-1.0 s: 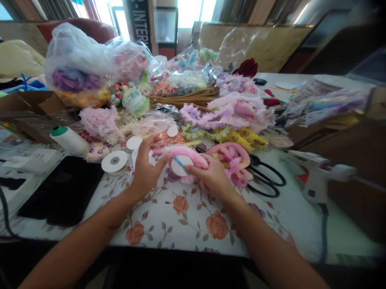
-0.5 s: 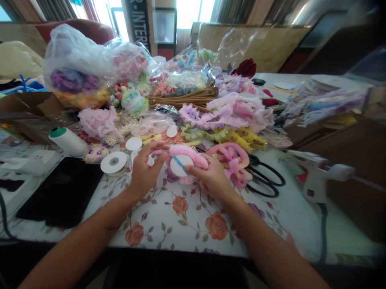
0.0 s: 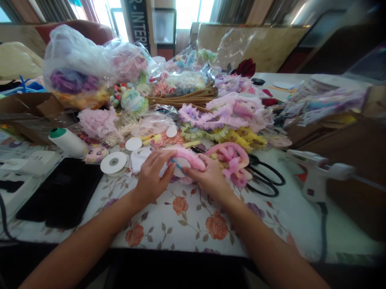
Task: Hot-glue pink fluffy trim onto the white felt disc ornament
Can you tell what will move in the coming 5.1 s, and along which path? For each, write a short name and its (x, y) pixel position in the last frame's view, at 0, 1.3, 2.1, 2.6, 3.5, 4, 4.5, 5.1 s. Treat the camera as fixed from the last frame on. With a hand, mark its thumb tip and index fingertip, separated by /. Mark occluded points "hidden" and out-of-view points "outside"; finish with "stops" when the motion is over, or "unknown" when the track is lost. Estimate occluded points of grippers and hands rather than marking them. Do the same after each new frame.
white felt disc ornament with pink frill and blue stripe: (180, 162) (180, 162) (181, 166) (174, 157) (172, 153) (142, 129) (136, 129) (161, 140)
pink and yellow fluffy yarn trim: (232, 161) (232, 162) (232, 162) (230, 160) (228, 159) (222, 152) stops
white hot glue gun: (317, 171) (317, 171) (317, 171) (317, 171) (317, 171) (317, 171) (282, 160) (232, 146)
left hand: (174, 164)/(179, 153) (179, 173)/(190, 166) (180, 173)/(181, 154) (170, 162)/(168, 150) (170, 154)/(162, 140) (143, 141)/(132, 136) (136, 141)/(121, 129) (158, 149)/(149, 134)
right hand: (182, 167)/(193, 167) (185, 169)/(185, 163) (184, 175)/(184, 159) (195, 159)/(194, 161) (196, 162)/(193, 161) (318, 172)/(319, 171) unknown

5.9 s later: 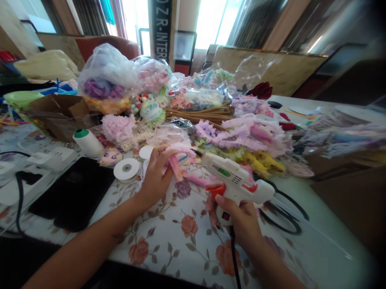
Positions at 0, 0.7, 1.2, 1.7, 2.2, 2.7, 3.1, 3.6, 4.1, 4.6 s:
white hot glue gun: (234, 182) (220, 183) (218, 183) (220, 183) (221, 181) (219, 183) (223, 181) stops
left hand: (170, 164)/(178, 152) (175, 165)/(185, 156) (177, 167)/(185, 157) (177, 166)/(184, 156) (175, 165)/(183, 155) (174, 165)/(184, 155) (173, 163)/(183, 155) (173, 163)/(182, 154) stops
right hand: (215, 193)/(206, 189) (204, 192)/(201, 200) (204, 192)/(203, 205) (205, 191)/(205, 209) stops

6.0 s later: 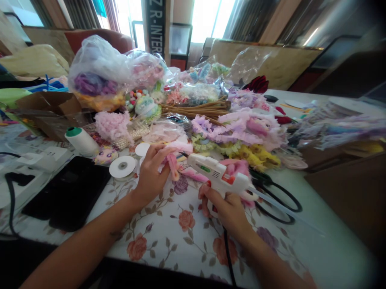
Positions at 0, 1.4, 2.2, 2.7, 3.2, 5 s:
white hot glue gun: (218, 176) (220, 176) (220, 176) (221, 175) (220, 175) (316, 205)
right hand: (202, 184)/(202, 198) (203, 184)/(202, 197) (204, 183)/(202, 194) (204, 183)/(204, 197) (203, 183)/(204, 197) (272, 201)/(267, 201)

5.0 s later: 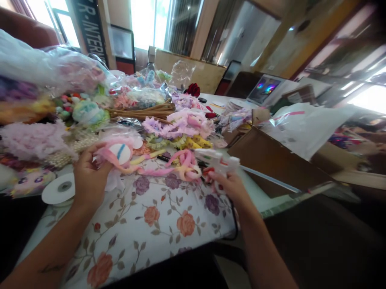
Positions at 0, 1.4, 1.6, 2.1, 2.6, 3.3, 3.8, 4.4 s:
white felt disc ornament with pink frill and blue stripe: hidden (148, 169) (148, 169) (156, 160) (152, 164) (149, 171) (149, 172) (138, 164)
white hot glue gun: (220, 165) (232, 162) stops
right hand: (206, 172)/(205, 173) (149, 174)/(149, 152) (150, 173)/(151, 154) (157, 161)/(163, 146) (153, 168)/(158, 147) (148, 177)/(150, 153) (149, 177)/(150, 153) (134, 184)/(143, 173)

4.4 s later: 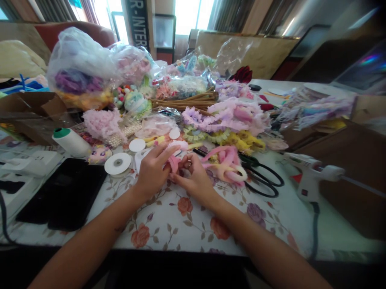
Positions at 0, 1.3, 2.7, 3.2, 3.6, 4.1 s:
white felt disc ornament with pink frill and blue stripe: (177, 155) (183, 166) (184, 173) stops
left hand: (167, 160)/(180, 147) (179, 172)/(190, 158) (183, 175)/(187, 158) (185, 174)/(186, 156) stops
right hand: (173, 174)/(182, 165) (187, 158)/(197, 168) (192, 162)/(196, 165) (193, 162)/(196, 162) (194, 163)/(193, 164) (193, 165)/(193, 166)

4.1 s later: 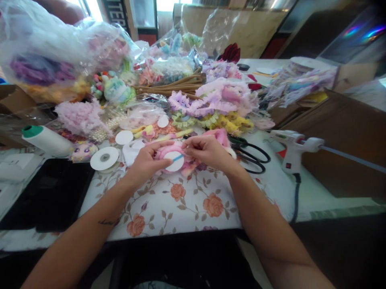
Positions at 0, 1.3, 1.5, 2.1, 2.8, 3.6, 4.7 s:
white felt disc ornament with pink frill and blue stripe: (173, 160) (171, 157) (171, 155) (173, 156) (169, 155) (178, 149) (174, 154)
left hand: (175, 161)/(174, 143) (173, 158)/(171, 140) (173, 156)/(170, 138) (173, 157)/(175, 144) (170, 154)/(170, 142) (170, 148)/(170, 139) (164, 145)/(164, 146)
right hand: (182, 151)/(183, 152) (182, 148)/(180, 151) (182, 146)/(178, 148) (183, 147)/(176, 147) (179, 152)/(172, 145) (178, 151)/(178, 137) (175, 156)/(173, 141)

